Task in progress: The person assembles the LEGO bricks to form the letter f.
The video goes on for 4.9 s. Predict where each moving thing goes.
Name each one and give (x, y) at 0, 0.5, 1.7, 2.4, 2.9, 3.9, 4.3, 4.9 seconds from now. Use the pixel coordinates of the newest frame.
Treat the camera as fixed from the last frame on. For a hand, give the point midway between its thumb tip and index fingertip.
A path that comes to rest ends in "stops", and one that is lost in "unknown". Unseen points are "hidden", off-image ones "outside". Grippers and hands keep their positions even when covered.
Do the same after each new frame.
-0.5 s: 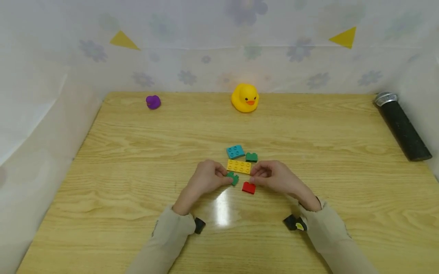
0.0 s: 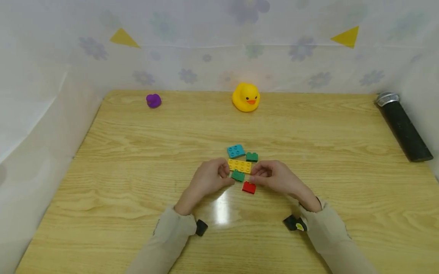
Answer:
small green LEGO brick: (238, 176) (239, 177) (230, 181) stops

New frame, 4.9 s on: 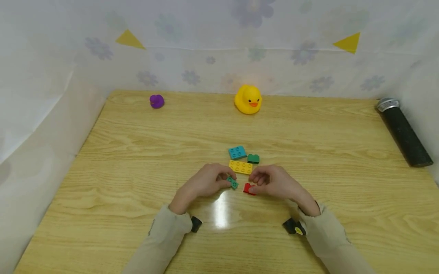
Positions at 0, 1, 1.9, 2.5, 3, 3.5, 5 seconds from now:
small red LEGO brick: (249, 189) (250, 188) (249, 186) (247, 176) (243, 177) (240, 179) (238, 183)
right hand: (252, 187) (252, 190) (250, 188) (248, 176) (246, 177) (242, 180) (239, 184)

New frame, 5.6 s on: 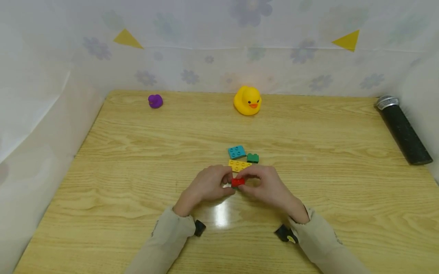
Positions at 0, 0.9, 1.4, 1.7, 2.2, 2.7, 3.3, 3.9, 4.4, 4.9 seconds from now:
long yellow LEGO brick: (239, 165) (239, 165) (239, 165) (239, 165) (239, 165) (239, 165) (239, 165) (239, 166) (242, 167) (246, 173)
right hand: (239, 185) (241, 182) (241, 183) (242, 183) (241, 185) (243, 188) (241, 191) (241, 169) (246, 169) (245, 175)

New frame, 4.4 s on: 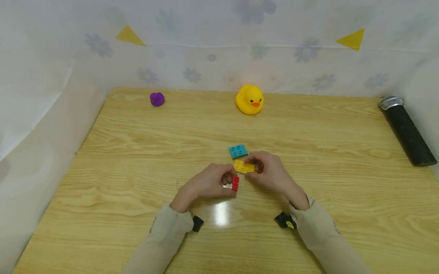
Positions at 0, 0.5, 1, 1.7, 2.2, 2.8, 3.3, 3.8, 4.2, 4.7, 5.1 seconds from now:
long yellow LEGO brick: (244, 167) (248, 173) (248, 173) (251, 157) (247, 165) (243, 177) stops
right hand: (248, 169) (247, 175) (249, 176) (253, 160) (249, 167) (243, 178) stops

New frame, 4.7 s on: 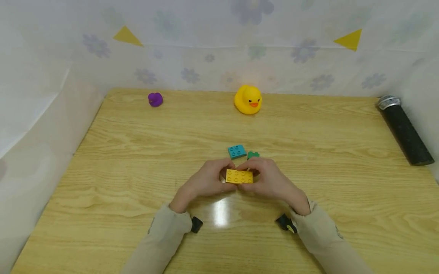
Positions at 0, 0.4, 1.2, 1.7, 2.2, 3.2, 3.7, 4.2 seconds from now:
small green LEGO brick: (253, 155) (253, 155) (252, 156) (254, 156) (248, 161) (248, 161) (250, 167) (252, 159)
right hand: (240, 179) (242, 180) (259, 159) (258, 158) (256, 162) (252, 163) (253, 169) (255, 162)

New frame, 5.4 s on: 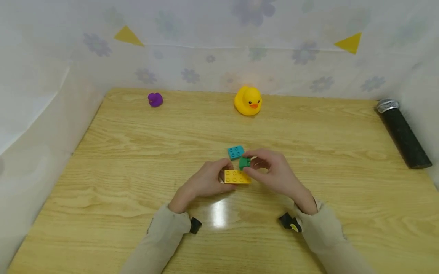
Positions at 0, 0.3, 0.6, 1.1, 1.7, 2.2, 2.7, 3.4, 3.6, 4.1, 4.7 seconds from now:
small green LEGO brick: (245, 163) (242, 167) (240, 170) (236, 174) (235, 174) stops
right hand: (246, 164) (243, 169) (241, 171) (234, 175) (233, 176) (234, 177) (233, 177) (231, 178) (235, 172) (244, 153) (239, 155)

